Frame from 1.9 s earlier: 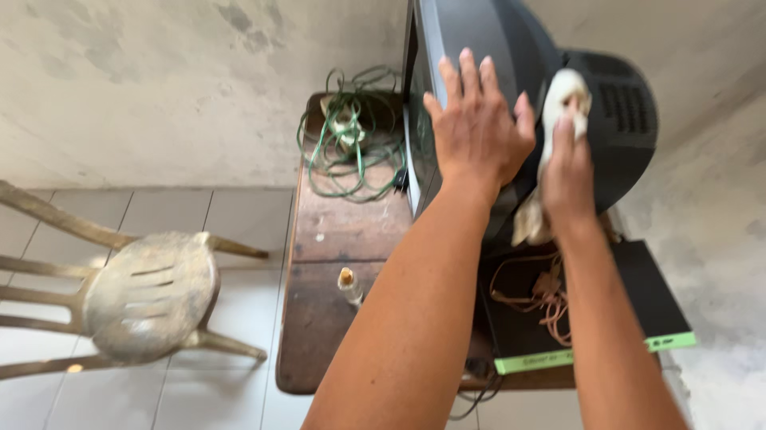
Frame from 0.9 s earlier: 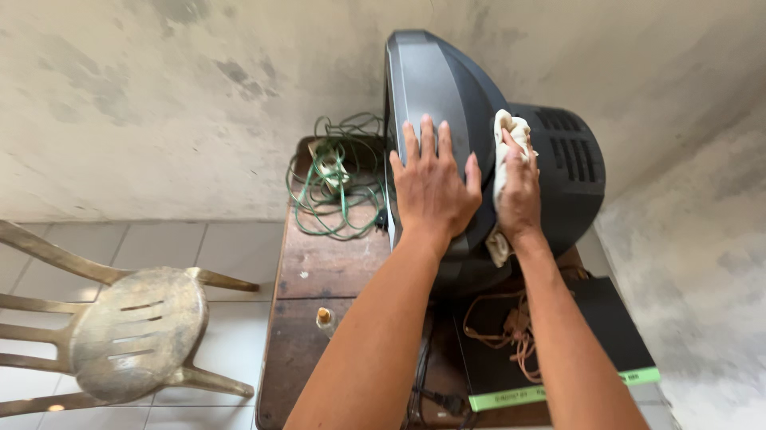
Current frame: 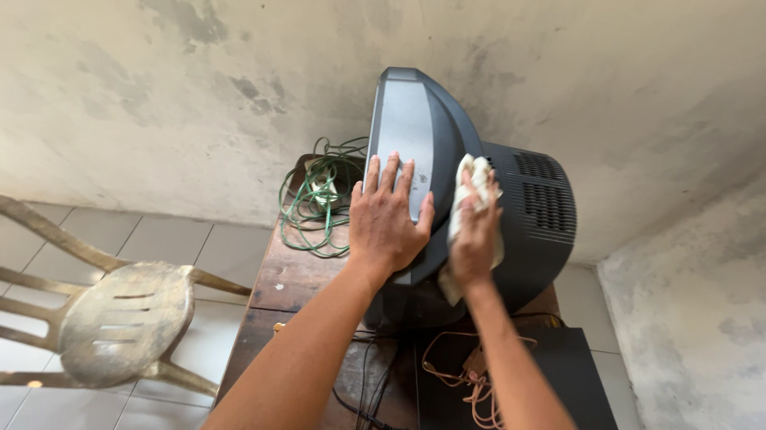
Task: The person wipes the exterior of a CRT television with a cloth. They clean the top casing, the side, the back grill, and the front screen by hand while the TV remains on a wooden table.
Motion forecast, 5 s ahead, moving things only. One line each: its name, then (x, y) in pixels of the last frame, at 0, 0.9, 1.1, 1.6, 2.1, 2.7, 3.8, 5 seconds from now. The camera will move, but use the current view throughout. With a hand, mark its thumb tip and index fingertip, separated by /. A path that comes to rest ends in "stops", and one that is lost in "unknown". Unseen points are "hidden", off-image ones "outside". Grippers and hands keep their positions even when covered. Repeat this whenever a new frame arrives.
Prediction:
white cleaning cloth: (476, 213) (500, 211) (525, 198) (470, 190) (449, 203) (442, 213) (437, 191) (447, 203)
left hand: (428, 200)/(407, 160) (423, 198)/(400, 159) (423, 197)/(402, 158) (426, 202)/(406, 162) (412, 197)/(401, 161) (406, 194)/(391, 150) (399, 173)/(385, 149) (438, 136)/(440, 106)
right hand: (468, 200)/(467, 172) (482, 215)/(496, 189) (507, 199)/(518, 175) (476, 190)/(482, 161) (434, 196)/(433, 168) (403, 215)/(399, 183) (408, 182)/(421, 155) (424, 171)/(448, 153)

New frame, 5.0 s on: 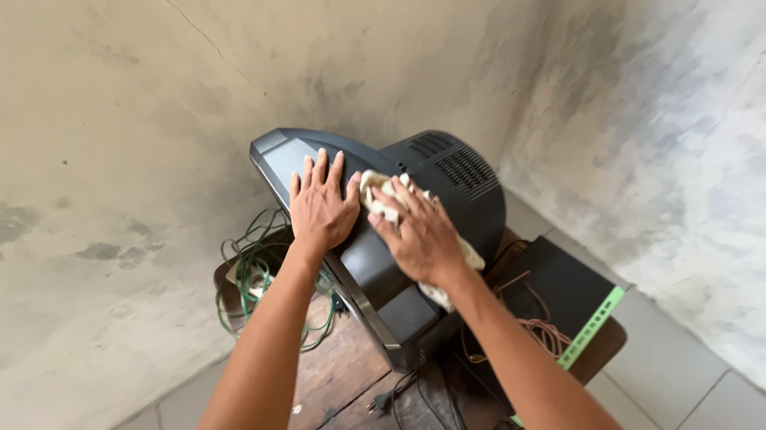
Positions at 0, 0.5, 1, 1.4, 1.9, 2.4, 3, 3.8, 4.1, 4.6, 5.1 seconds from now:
white cleaning cloth: (409, 227) (411, 201) (430, 244) (409, 259) (412, 226) (396, 140) (423, 249) (392, 162) (399, 207) (411, 213) (404, 157)
left hand: (357, 178)/(337, 152) (345, 172)/(334, 147) (350, 170)/(339, 146) (347, 172)/(339, 152) (330, 176)/(334, 168) (313, 157)/(314, 151) (336, 183)/(334, 172) (329, 167)/(331, 160) (314, 175)/(314, 173) (320, 183)/(315, 167) (329, 169)/(323, 159)
right hand: (374, 215)/(377, 187) (381, 189)/(383, 162) (378, 253)/(396, 206) (361, 263)/(378, 220) (366, 214)/(372, 186) (360, 149)/(368, 125) (375, 236)/(390, 198) (350, 167)/(356, 136) (361, 202)/(364, 169) (371, 203)/(389, 175) (348, 141)/(372, 130)

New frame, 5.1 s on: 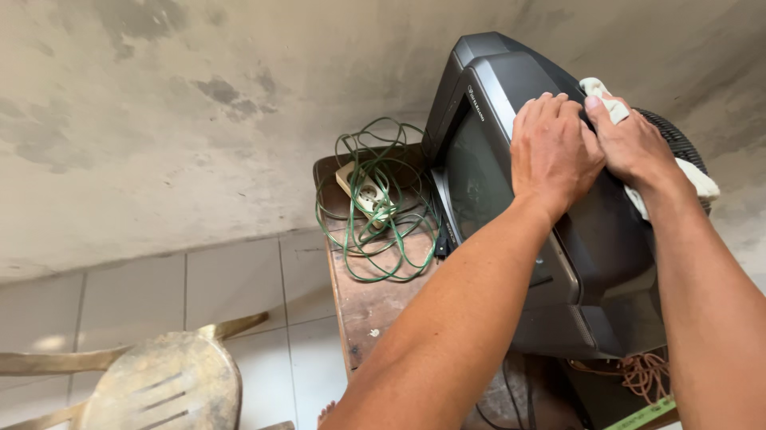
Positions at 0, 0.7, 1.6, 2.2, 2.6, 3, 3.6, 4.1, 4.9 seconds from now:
white cleaning cloth: (640, 146) (651, 247) (511, 46) (618, 151) (642, 218) (641, 248) (641, 193) (636, 231) (650, 241)
left hand: (583, 124)/(575, 109) (584, 111)/(570, 121) (610, 128)/(558, 61) (622, 124)/(572, 88) (631, 105)/(572, 101) (587, 122)/(570, 114) (579, 136)/(572, 117) (573, 136)/(569, 119) (578, 144)/(576, 124)
right hand: (592, 99)/(604, 97) (607, 220)/(605, 185) (517, 108)/(506, 77) (542, 158)/(559, 100) (575, 192)/(604, 165) (582, 213)/(604, 177) (608, 171)/(624, 125) (588, 198)/(615, 158) (609, 198)/(632, 171)

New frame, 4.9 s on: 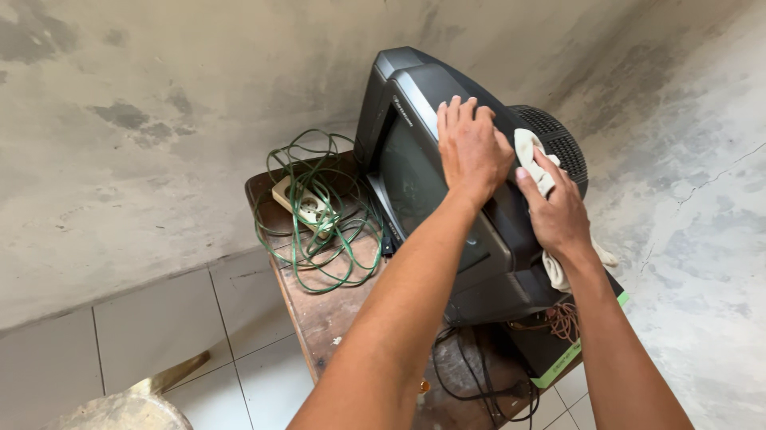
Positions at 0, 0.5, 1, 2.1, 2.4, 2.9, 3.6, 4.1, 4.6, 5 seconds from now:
white cleaning cloth: (553, 203) (552, 192) (560, 210) (554, 210) (562, 229) (556, 221) (541, 266) (551, 258) (520, 186) (535, 207)
left hand: (493, 132)/(489, 116) (490, 129)/(490, 116) (488, 120)/(490, 111) (518, 139)/(495, 106) (516, 133)/(493, 102) (516, 137)/(501, 109) (482, 132)/(483, 111) (490, 138)/(500, 108) (484, 129)/(496, 111) (491, 126)/(501, 109)
right hand: (520, 173)/(534, 150) (525, 159)/(536, 142) (527, 182)/(553, 157) (528, 187)/(544, 164) (528, 200)/(548, 177) (520, 179)/(543, 161) (532, 236)/(569, 245) (545, 234)/(571, 228) (472, 151)/(501, 129) (486, 160)/(520, 154)

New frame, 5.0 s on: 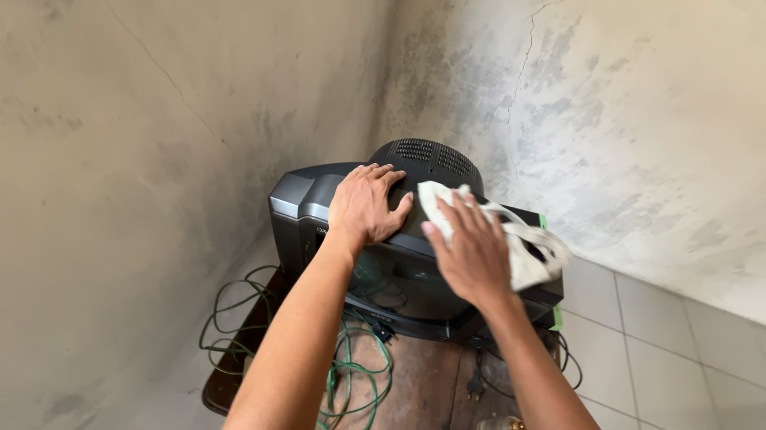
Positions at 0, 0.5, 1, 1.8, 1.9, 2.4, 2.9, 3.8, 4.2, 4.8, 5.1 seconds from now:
white cleaning cloth: (491, 236) (517, 250) (467, 225) (485, 259) (466, 256) (512, 276) (488, 263) (510, 275) (492, 263) (482, 214) (456, 231)
left hand: (411, 197)/(399, 171) (412, 195)/(395, 166) (404, 184)/(394, 172) (401, 183)/(391, 171) (398, 180)/(389, 173) (402, 186)/(393, 176) (403, 185)/(392, 182) (395, 186)/(376, 191) (398, 190)/(379, 163) (396, 165)/(379, 164) (392, 167)/(375, 165)
right hand: (428, 226)/(441, 197) (485, 229)/(490, 207) (401, 223)/(409, 186) (423, 250)/(431, 220) (399, 251)/(406, 217) (490, 302)/(499, 256) (423, 267)/(438, 220) (466, 277)/(492, 231) (451, 246)/(468, 210) (435, 187)/(444, 168) (405, 225)/(415, 189)

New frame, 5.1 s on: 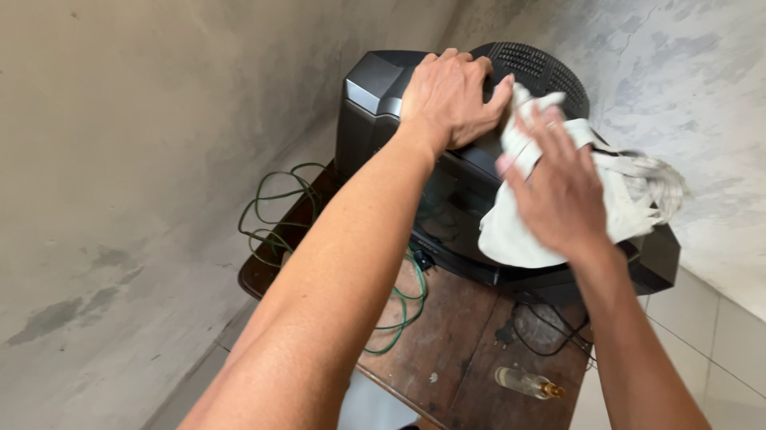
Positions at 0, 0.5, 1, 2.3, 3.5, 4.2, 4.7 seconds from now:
white cleaning cloth: (569, 185) (565, 168) (581, 185) (548, 178) (579, 216) (580, 222) (519, 179)
left hand: (510, 83)/(480, 79) (508, 84)/(477, 81) (508, 81)/(475, 85) (503, 92)/(479, 87) (502, 104)/(477, 92) (492, 113)/(477, 95) (488, 111)/(481, 94)
right hand: (505, 164)/(525, 121) (538, 122)/(553, 120) (562, 132)/(575, 123) (490, 168)/(515, 121) (569, 166)/(596, 152) (537, 193)/(567, 155) (483, 145)/(508, 110)

